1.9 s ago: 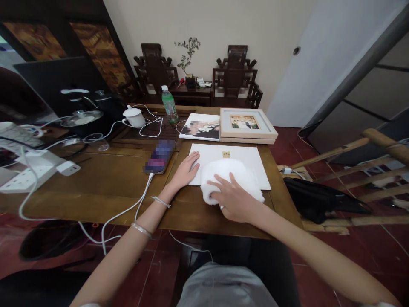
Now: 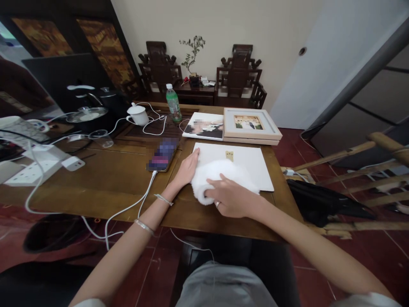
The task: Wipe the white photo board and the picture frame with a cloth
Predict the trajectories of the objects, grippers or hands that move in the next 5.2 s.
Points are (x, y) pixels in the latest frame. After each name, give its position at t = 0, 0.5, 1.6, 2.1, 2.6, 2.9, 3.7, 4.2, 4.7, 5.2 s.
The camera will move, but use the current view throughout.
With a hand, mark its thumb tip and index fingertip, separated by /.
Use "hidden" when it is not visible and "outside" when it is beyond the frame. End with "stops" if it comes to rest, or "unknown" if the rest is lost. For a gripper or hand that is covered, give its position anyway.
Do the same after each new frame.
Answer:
white fluffy cloth: (220, 178) (219, 146) (265, 184) (255, 150) (265, 180) (261, 171) (263, 175) (257, 160) (257, 159) (259, 170)
left hand: (197, 154)/(201, 150) (203, 160)/(205, 155) stops
right hand: (218, 199)/(208, 199) (208, 149)/(204, 148) (272, 201)/(263, 205) (253, 152)/(246, 154) (267, 191)/(259, 196) (264, 179)/(255, 182) (263, 187)/(259, 192) (257, 165)/(253, 169) (255, 168)/(250, 172) (264, 178)/(259, 182)

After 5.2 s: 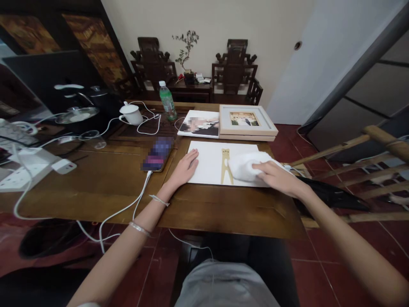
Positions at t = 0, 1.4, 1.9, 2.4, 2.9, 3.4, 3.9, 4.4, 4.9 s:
white fluffy cloth: (256, 167) (228, 149) (228, 178) (219, 147) (219, 176) (212, 143) (238, 144) (263, 179) (251, 146)
right hand: (260, 174)/(255, 178) (218, 164)/(211, 159) (220, 207)/(210, 200) (207, 164)/(200, 158) (214, 196)/(207, 196) (202, 147)/(195, 146) (235, 143)/(225, 143) (268, 192)/(254, 191) (250, 150)/(241, 152)

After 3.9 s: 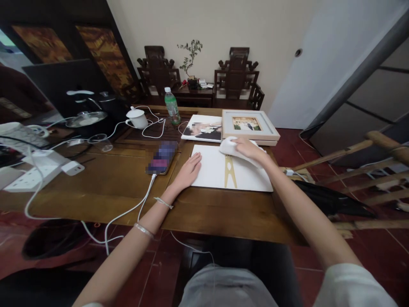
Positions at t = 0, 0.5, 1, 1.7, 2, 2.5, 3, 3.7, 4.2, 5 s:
white fluffy cloth: (240, 148) (265, 183) (253, 151) (264, 183) (251, 157) (236, 174) (228, 165) (227, 184) (227, 149) (227, 166)
right hand: (237, 147)/(228, 147) (271, 196)/(257, 195) (253, 154)/(244, 156) (269, 193)/(255, 191) (250, 160)/(241, 162) (229, 195)/(217, 191) (223, 173)/(213, 171) (218, 210)/(208, 203) (215, 161)/(209, 154) (225, 175)/(216, 178)

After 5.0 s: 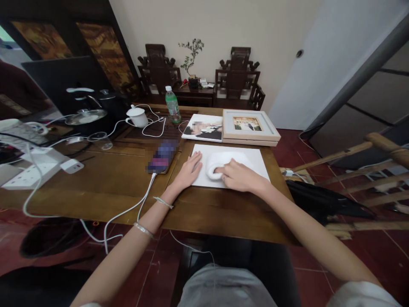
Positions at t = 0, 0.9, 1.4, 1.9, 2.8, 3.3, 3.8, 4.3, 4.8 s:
white fluffy cloth: (228, 165) (250, 177) (263, 184) (254, 153) (261, 172) (252, 149) (267, 188) (246, 152) (236, 177)

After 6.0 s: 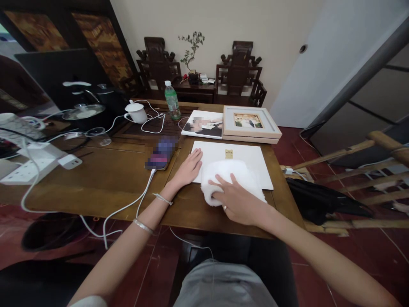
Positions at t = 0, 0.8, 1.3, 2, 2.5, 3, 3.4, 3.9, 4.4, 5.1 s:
white fluffy cloth: (230, 180) (214, 167) (226, 151) (240, 145) (267, 181) (255, 152) (264, 181) (249, 155) (237, 175) (231, 148)
left hand: (202, 162)/(205, 152) (189, 149)/(198, 144) (202, 160)/(204, 153) stops
right hand: (227, 203)/(212, 199) (210, 186)/(197, 184) (225, 161)/(215, 160) (234, 142)/(229, 144) (272, 196)/(258, 197) (252, 168)/(240, 162) (271, 204)/(253, 205) (245, 165)/(232, 160) (235, 201)/(221, 199) (223, 163)/(215, 158)

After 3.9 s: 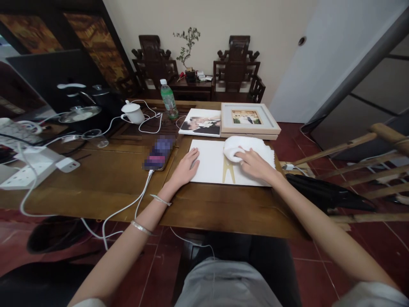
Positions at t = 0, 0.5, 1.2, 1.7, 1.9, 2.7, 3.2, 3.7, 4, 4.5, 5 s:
white fluffy cloth: (247, 152) (236, 173) (230, 146) (232, 180) (227, 160) (227, 177) (216, 148) (223, 170) (220, 145) (226, 142) (261, 170)
left hand: (200, 161)/(202, 152) (200, 161)/(202, 152) (200, 161)/(202, 152) (200, 161)/(201, 151) (200, 161)/(201, 151) (199, 160)/(201, 151) (192, 151)/(194, 143) (199, 157)/(200, 148) (200, 160)/(201, 152) stops
right hand: (244, 163)/(231, 157) (234, 199)/(220, 197) (221, 161)/(213, 157) (228, 205)/(215, 199) (225, 177)/(214, 173) (222, 199)/(211, 194) (205, 166)/(198, 160) (224, 186)/(215, 187) (212, 152)/(206, 150) (222, 141)/(214, 140) (265, 184)/(253, 185)

